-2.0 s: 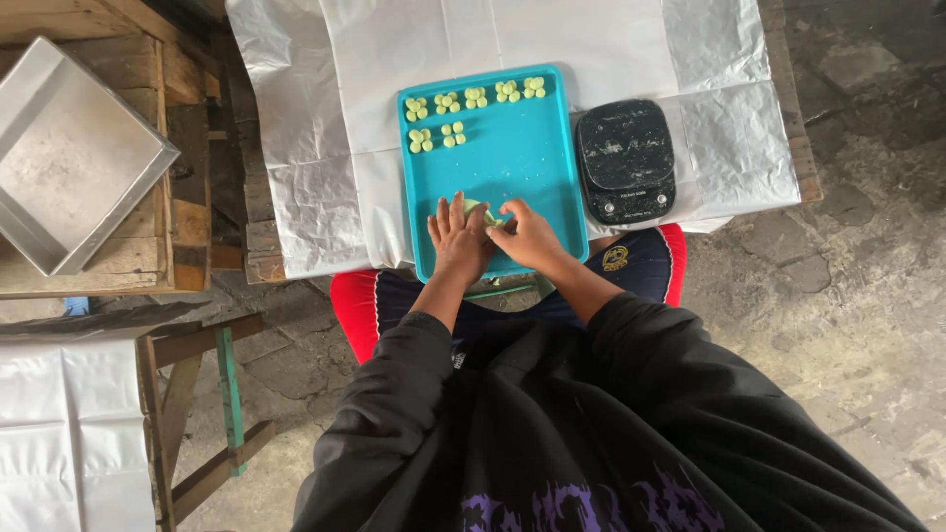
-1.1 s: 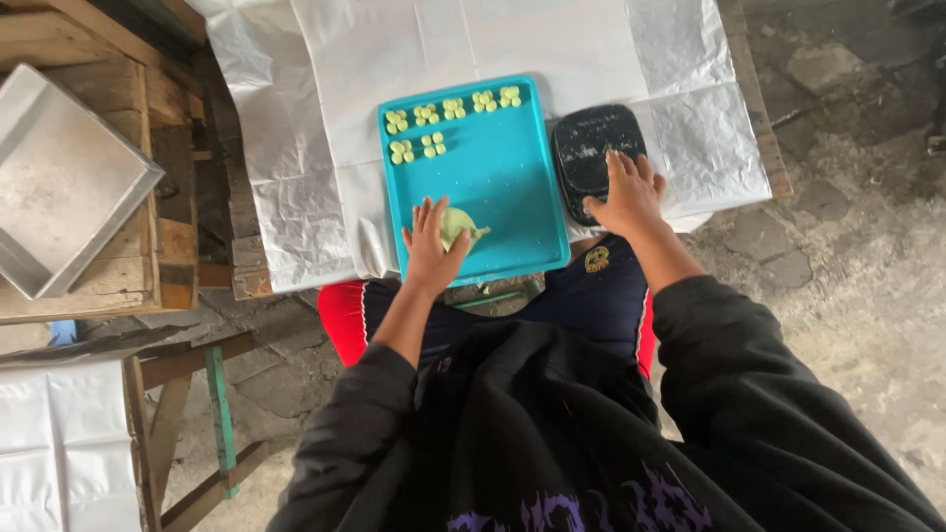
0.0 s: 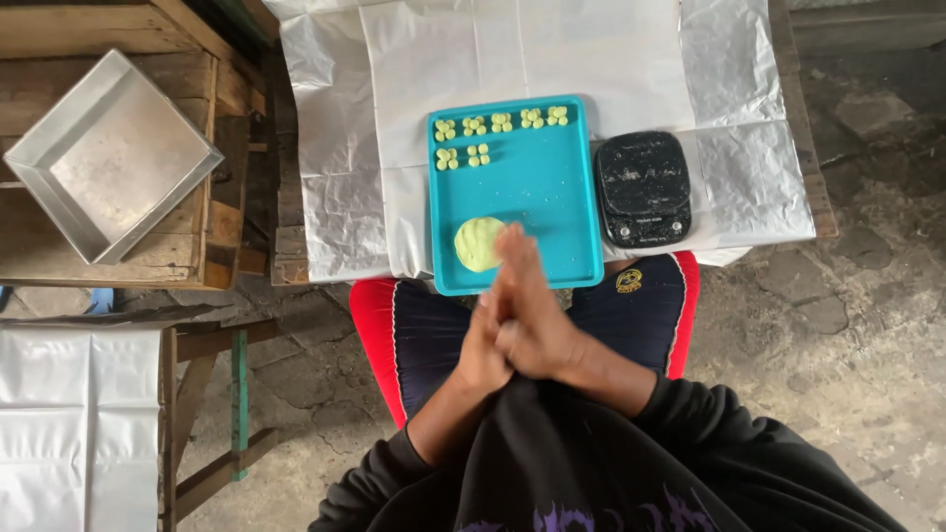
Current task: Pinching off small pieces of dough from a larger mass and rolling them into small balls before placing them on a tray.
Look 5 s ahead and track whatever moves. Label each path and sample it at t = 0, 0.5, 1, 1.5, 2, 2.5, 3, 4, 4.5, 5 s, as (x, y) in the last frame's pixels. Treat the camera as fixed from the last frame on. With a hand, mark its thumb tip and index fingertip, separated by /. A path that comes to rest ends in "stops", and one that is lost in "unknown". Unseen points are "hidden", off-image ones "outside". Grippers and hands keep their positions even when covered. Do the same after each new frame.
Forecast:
small green dough piece: hidden hidden hidden hidden hidden hidden hidden (482, 283) (482, 266) (482, 153)
left hand: (485, 281)/(521, 254) (453, 283)/(488, 232) (463, 293)/(505, 242) (433, 269)/(478, 236) (431, 265)/(484, 234) (446, 254)/(533, 233) (470, 258)/(539, 246) (421, 237)/(507, 212) (428, 230)/(498, 211) (436, 257)/(491, 249)
right hand: (498, 338)/(504, 244) (502, 425)/(469, 309) (503, 345)/(515, 229) (462, 429)/(441, 325) (477, 322)/(487, 228) (473, 329)/(486, 224) (448, 363)/(446, 269) (512, 275)/(513, 241) (482, 274)/(483, 258) (486, 161)/(485, 148)

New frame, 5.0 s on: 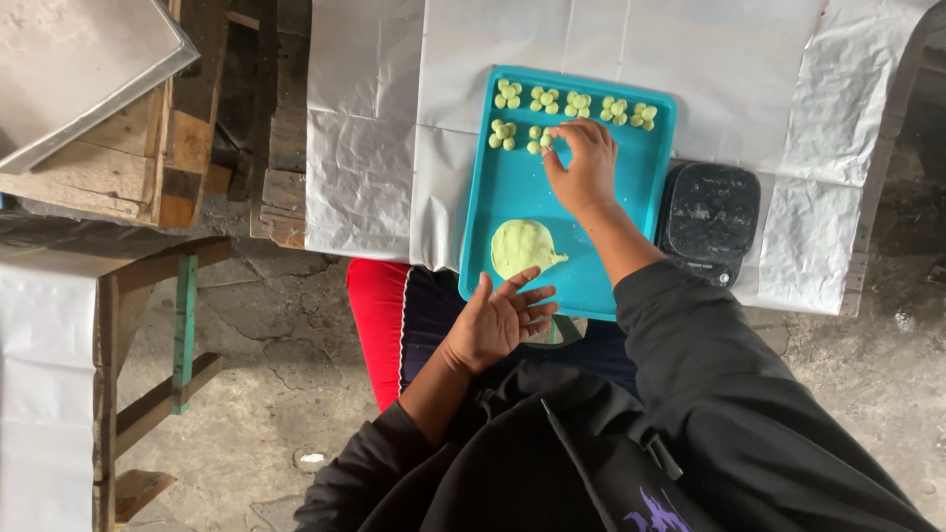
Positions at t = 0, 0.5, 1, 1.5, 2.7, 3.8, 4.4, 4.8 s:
small green dough piece: hidden hidden hidden hidden (561, 261) (584, 262) (711, 239) (572, 317)
left hand: (478, 272)/(536, 269) (480, 271)/(535, 268) (483, 272)/(533, 267) (490, 274)/(530, 266) (539, 262)/(542, 239) (543, 277)/(550, 228) (571, 301)/(576, 270) (555, 300)/(580, 287)
right hand: (546, 149)/(551, 135) (544, 148)/(551, 132) (541, 150)/(550, 140) (562, 145)/(566, 136) (564, 278)/(565, 261) (592, 286)/(591, 255) (671, 268)/(707, 240) (552, 366)/(574, 311)

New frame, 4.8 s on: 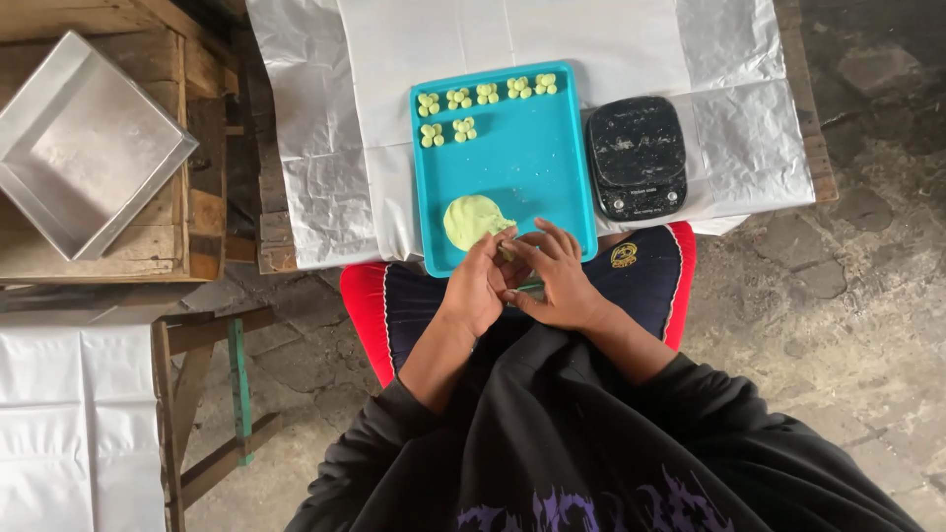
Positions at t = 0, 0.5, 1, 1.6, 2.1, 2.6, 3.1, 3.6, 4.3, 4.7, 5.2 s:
small green dough piece: (507, 251) (488, 253) hidden hidden hidden hidden hidden (497, 288) hidden hidden (499, 286)
left hand: (484, 237)/(512, 227) (474, 246)/(495, 232) (430, 249)/(485, 216) (460, 334)/(461, 226) (454, 263)/(495, 207) (475, 265)/(528, 232) (446, 278)/(504, 225) (431, 228)/(530, 191) (445, 223)/(520, 194) (439, 231)/(511, 201) (448, 224)/(542, 198)
right hand: (502, 299)/(504, 243) (536, 245)/(532, 229) (445, 412)/(423, 280) (482, 364)/(475, 252) (459, 414)/(453, 295) (482, 323)/(507, 205) (487, 304)/(505, 182) (589, 230)/(525, 133) (473, 263)/(496, 161) (465, 317)/(477, 221) (540, 232)/(537, 166)

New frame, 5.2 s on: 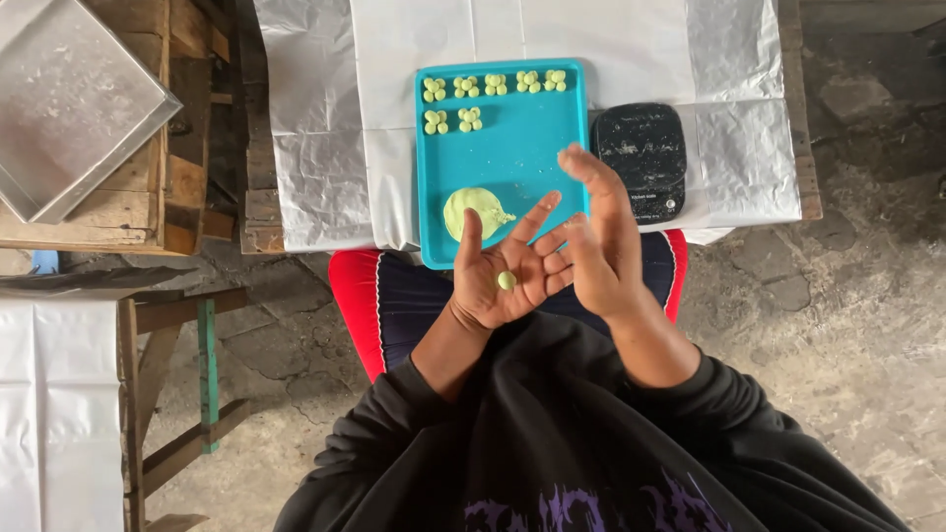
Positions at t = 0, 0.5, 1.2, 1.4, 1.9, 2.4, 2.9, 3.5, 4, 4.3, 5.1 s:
small green dough piece: (507, 281) (502, 269) (496, 114) stops
small green dough piece: hidden hidden hidden hidden hidden hidden (509, 221) (514, 218) (510, 212) (514, 216) (643, 166)
left hand: (458, 214)/(557, 195) (462, 212)/(539, 202) (453, 234)/(498, 238) (458, 233)/(502, 237) (458, 233)/(500, 238) (489, 234)/(491, 183) (497, 229)/(495, 208) (501, 228)/(495, 207) (509, 234)/(497, 201) (504, 226)/(504, 191) (503, 218)/(488, 172)
right hand: (567, 230)/(566, 161) (501, 280)/(497, 258) (499, 124)/(501, 109) (499, 124)/(503, 108) (501, 123)/(504, 100) (506, 224)/(502, 201) (511, 230)/(506, 217) (514, 224)/(511, 214) (507, 214)/(515, 213) (509, 221)/(512, 208) (634, 186)/(645, 155)

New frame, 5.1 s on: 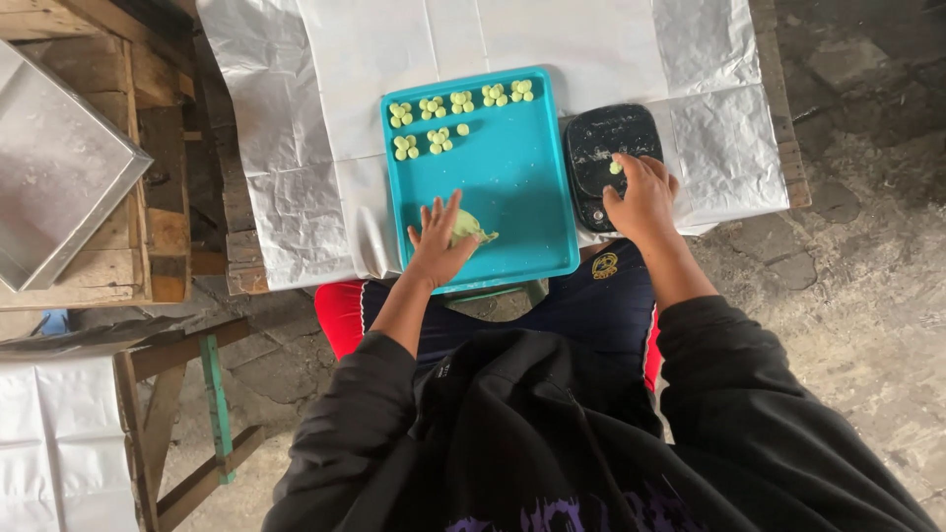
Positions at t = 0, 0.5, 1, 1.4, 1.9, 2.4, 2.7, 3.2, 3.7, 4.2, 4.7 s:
left hand: (477, 236)/(458, 190) (470, 243)/(475, 219) (508, 316)/(506, 255) (416, 313)/(475, 240) (385, 323)/(423, 243) (416, 317)/(450, 251) (406, 310)/(454, 237) (409, 301)/(463, 248) (402, 290)/(445, 241) (412, 297)/(460, 250) (401, 289)/(447, 235)
right hand: (608, 188)/(616, 155) (486, 312)/(499, 229) (478, 319)/(448, 230) (454, 386)/(453, 262) (445, 450)/(444, 326) (434, 398)/(438, 296) (436, 420)/(443, 302) (444, 361)/(461, 252) (434, 442)/(428, 316) (432, 333)/(436, 251) (454, 347)/(465, 259)

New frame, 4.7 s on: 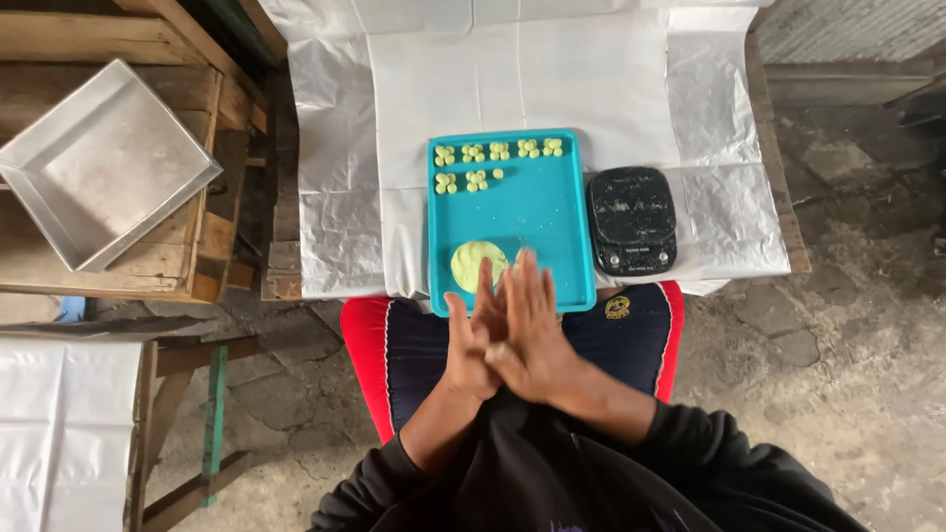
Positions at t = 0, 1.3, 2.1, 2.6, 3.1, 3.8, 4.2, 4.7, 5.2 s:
small green dough piece: hidden (502, 320) (495, 274) (497, 181) stops
small green dough piece: hidden hidden hidden hidden hidden hidden hidden (523, 269) (574, 242)
left hand: (442, 296)/(486, 257) (448, 261)/(539, 242) (449, 242)/(511, 234) (478, 296)/(512, 302) (478, 292)/(511, 299) (484, 274)/(491, 250) (500, 285)/(501, 255) (503, 273)/(501, 260) (513, 283)/(502, 248)
right hand: (488, 350)/(508, 269) (517, 319)/(521, 237) (498, 291)/(501, 278) (502, 197)/(509, 186) (500, 199)/(510, 187) (520, 276)/(509, 256) (503, 277)/(515, 274) (523, 277)/(522, 269) (575, 250)/(578, 240)

